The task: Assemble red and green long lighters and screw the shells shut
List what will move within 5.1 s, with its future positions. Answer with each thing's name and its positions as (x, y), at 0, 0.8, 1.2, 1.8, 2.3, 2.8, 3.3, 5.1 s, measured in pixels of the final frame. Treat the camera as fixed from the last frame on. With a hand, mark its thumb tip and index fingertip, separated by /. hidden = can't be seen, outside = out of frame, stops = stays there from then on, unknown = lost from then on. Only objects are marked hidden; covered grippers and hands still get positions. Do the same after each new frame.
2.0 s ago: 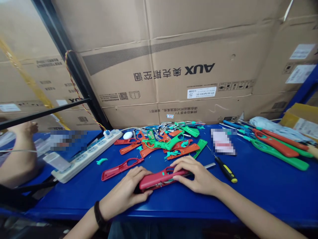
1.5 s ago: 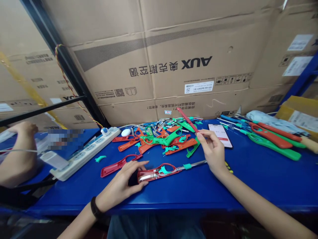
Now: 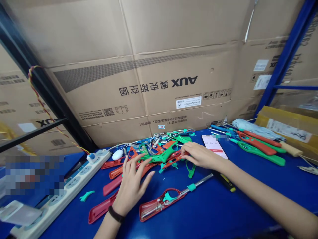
red long lighter body with metal nozzle: (166, 201) (166, 201) (166, 204) (169, 201) (166, 205) (166, 203) (162, 186) (168, 194)
red lighter shell half: (115, 183) (119, 180) (119, 180) (119, 180) (119, 180) (119, 180) (119, 180) (125, 175)
orange lighter shell half: (172, 160) (150, 163) (153, 208) (162, 202) (159, 207) (160, 204) (158, 186) (175, 160)
left hand: (152, 172)/(152, 160) (153, 178)/(150, 164) (145, 212)/(153, 198) (154, 217)/(154, 197) (150, 218)/(150, 198) (149, 213)/(150, 193) (147, 193)/(148, 183) (127, 188)/(120, 185)
right hand: (182, 157)/(183, 158) (149, 168)/(150, 166) (175, 201)/(169, 198) (180, 199)/(176, 195) (180, 203)/(175, 200) (179, 204)/(173, 198) (173, 189)/(168, 183) (179, 169)/(175, 163)

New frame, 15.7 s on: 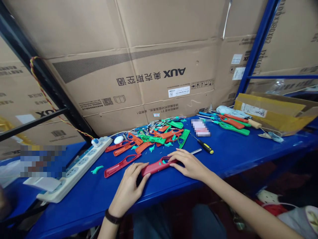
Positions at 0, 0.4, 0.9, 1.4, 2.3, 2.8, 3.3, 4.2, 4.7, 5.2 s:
red long lighter body with metal nozzle: (162, 167) (162, 166) (161, 164) (157, 163) (158, 138) (160, 142) (160, 140) (158, 141) stops
red lighter shell half: (157, 167) (157, 167) (156, 165) (154, 163) (153, 141) (156, 146) stops
left hand: (149, 174)/(150, 163) (149, 175)/(150, 165) (150, 173)/(150, 163) (150, 170)/(150, 163) (152, 145)/(152, 145) (157, 147)/(153, 157) (156, 147)/(153, 157) (156, 148)/(151, 157) (157, 149)/(150, 159) (155, 143)/(157, 157)
right hand: (171, 165)/(168, 164) (171, 165)/(169, 165) (167, 166)/(166, 163) (160, 165)/(158, 160) (157, 139)/(155, 138) (160, 135)/(159, 138) (172, 119)/(170, 120) (165, 130)/(164, 130) (165, 131)/(165, 134) (165, 129)/(166, 131)

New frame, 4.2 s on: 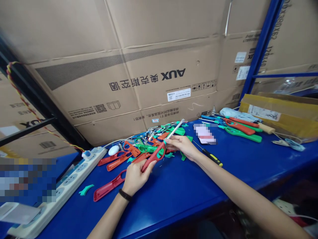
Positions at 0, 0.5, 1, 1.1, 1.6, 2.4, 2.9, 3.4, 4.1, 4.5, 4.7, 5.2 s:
red long lighter body with metal nozzle: (158, 152) (158, 153) (159, 153) (160, 154) (154, 161) (154, 161) (157, 164) (158, 159) (168, 183) stops
red lighter shell half: (153, 157) (153, 159) (155, 159) (154, 161) (150, 173) (150, 174) (152, 174) (153, 170) (159, 186) stops
left hand: (155, 162)/(149, 173) (156, 163)/(149, 175) (154, 157)/(156, 172) (151, 155)/(158, 170) (154, 158)/(154, 169) (158, 162)/(157, 167) (158, 163)/(159, 177) (155, 161)/(159, 176) (152, 178)/(146, 186) (161, 167)/(159, 168) (158, 167)/(159, 168) (138, 195)/(139, 199)
right hand: (165, 141)/(163, 141) (165, 143)/(165, 144) (165, 139)/(166, 141) (166, 139)/(168, 141) (159, 153)/(161, 154) (156, 155)/(165, 165) (159, 148)/(166, 158) (159, 146)/(168, 158) (196, 129)/(197, 137) (213, 165)/(216, 159) (214, 164)/(218, 161) (215, 162)/(220, 161)

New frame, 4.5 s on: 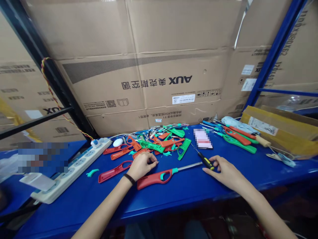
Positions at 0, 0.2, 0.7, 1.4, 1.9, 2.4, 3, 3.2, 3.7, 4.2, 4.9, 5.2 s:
red long lighter body with metal nozzle: (163, 177) (163, 177) (162, 178) (162, 178) (166, 181) (161, 181) (161, 181) (161, 182) stops
red lighter shell half: (155, 179) (155, 179) (154, 180) (154, 179) (160, 182) (156, 183) (156, 183) (155, 183) (155, 183) (153, 184) stops
black and yellow screwdriver: (206, 161) (207, 162) (207, 160) (213, 161) (157, 155) (148, 160) (146, 162) (147, 162) (146, 162) (133, 165) (136, 169) (136, 169)
left hand: (158, 162)/(157, 163) (156, 163)/(156, 164) (136, 182)/(136, 186) (139, 190)/(141, 179) (150, 191)/(151, 179) stops
right hand: (205, 167)/(210, 163) (206, 167)/(212, 165) (207, 165)/(213, 165) (211, 162)/(215, 161) (160, 146)/(163, 142) (152, 150)/(155, 147) (148, 155)/(152, 150) (150, 153)/(153, 149) (148, 156)/(152, 151) (132, 158)/(136, 155) (140, 157)/(138, 158) (141, 157)/(139, 157)

